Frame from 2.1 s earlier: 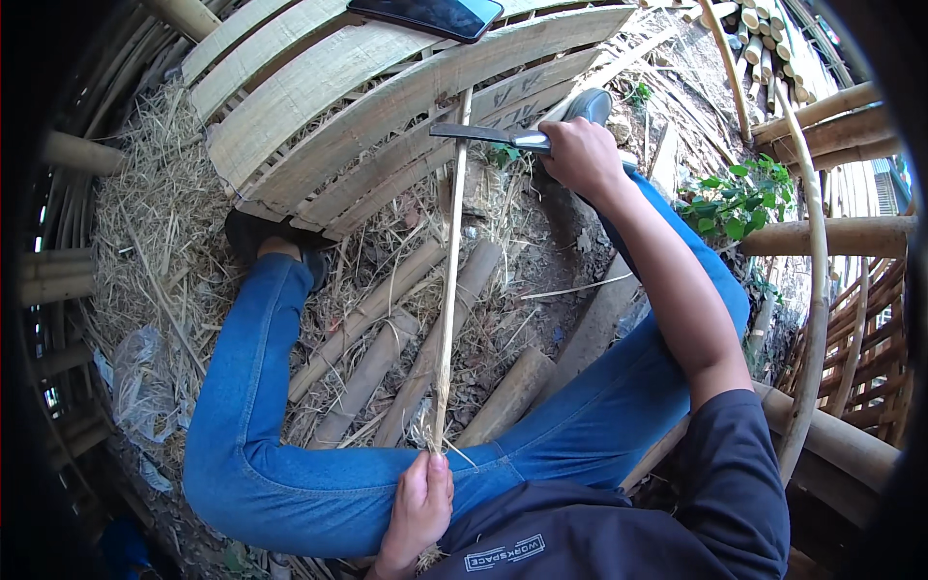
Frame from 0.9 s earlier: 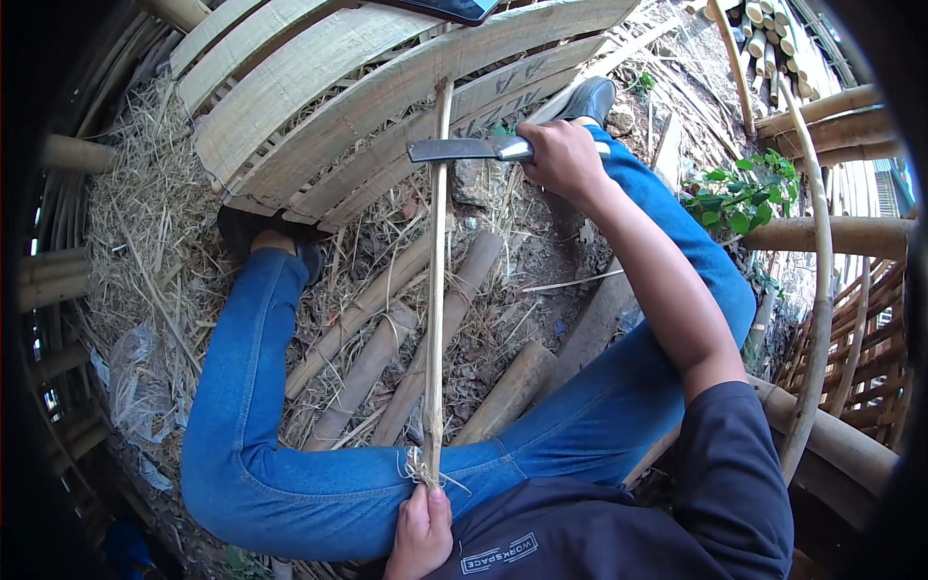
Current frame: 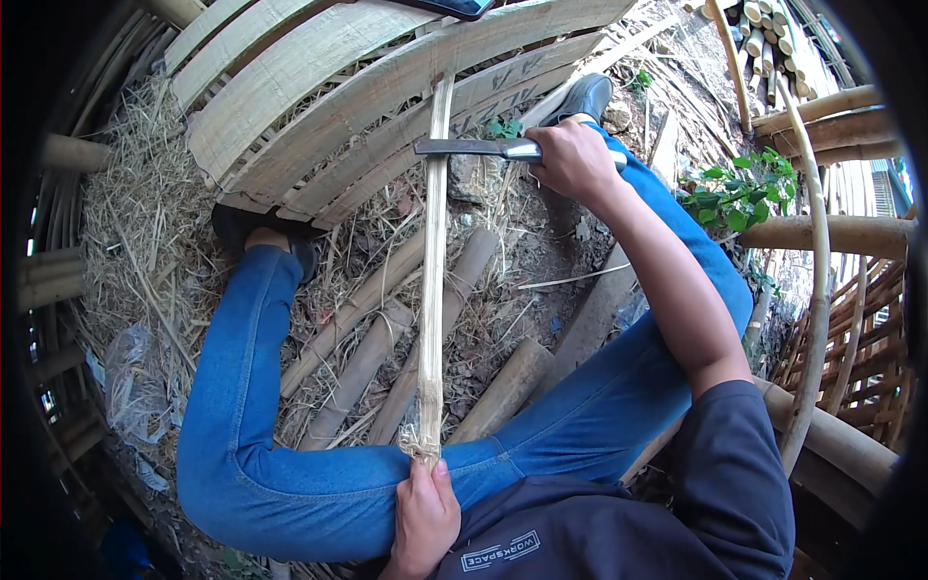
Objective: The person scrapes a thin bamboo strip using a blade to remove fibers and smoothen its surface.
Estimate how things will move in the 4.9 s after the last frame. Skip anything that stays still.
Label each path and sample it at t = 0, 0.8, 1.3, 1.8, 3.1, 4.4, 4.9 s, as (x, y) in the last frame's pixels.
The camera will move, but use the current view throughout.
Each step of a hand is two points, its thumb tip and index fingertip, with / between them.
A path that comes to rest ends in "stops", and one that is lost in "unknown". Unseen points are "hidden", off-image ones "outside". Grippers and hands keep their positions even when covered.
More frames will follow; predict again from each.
thin bamboo strip: (432, 287) (447, 289) (447, 288) (443, 289) (455, 299) (437, 289) (439, 291)
metal-handled knife: (515, 149) (518, 149) (518, 145) (503, 164) (532, 130) (514, 183) (522, 171)
left hand: (442, 458)/(440, 465) (449, 454)/(439, 455) (450, 452)/(438, 451) (448, 452)/(437, 449) (447, 455)/(462, 463) (438, 424)/(448, 423) (436, 424)/(455, 419)
right hand: (540, 153)/(538, 142) (541, 160)/(538, 147) (547, 143)/(547, 145) (538, 155)/(535, 154) (544, 142)/(549, 129) (541, 198)/(547, 194) (541, 189)/(550, 185)

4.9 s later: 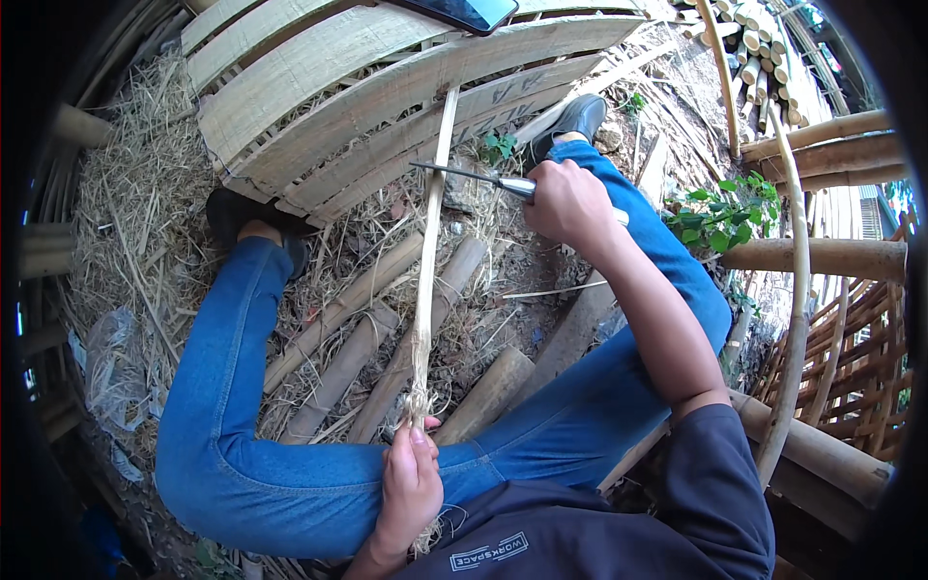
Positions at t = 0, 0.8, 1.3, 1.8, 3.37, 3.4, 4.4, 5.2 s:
metal-handled knife: (512, 186) (496, 212) (496, 195) (503, 172) (499, 169) (500, 169) (492, 191) (495, 211)
left hand: (417, 426)/(435, 423) (417, 430)/(424, 414) (419, 428)/(425, 414) (422, 430)/(426, 415) (410, 427)/(425, 415) (411, 426)/(427, 415) (407, 425)/(424, 441) (414, 415)/(431, 436)
right hand: (528, 204)/(538, 200) (528, 208)/(528, 208) (529, 197)/(525, 195) (532, 185)/(527, 178) (515, 184)/(529, 169) (513, 186)/(527, 170) (498, 206)/(519, 197) (513, 220)/(516, 217)

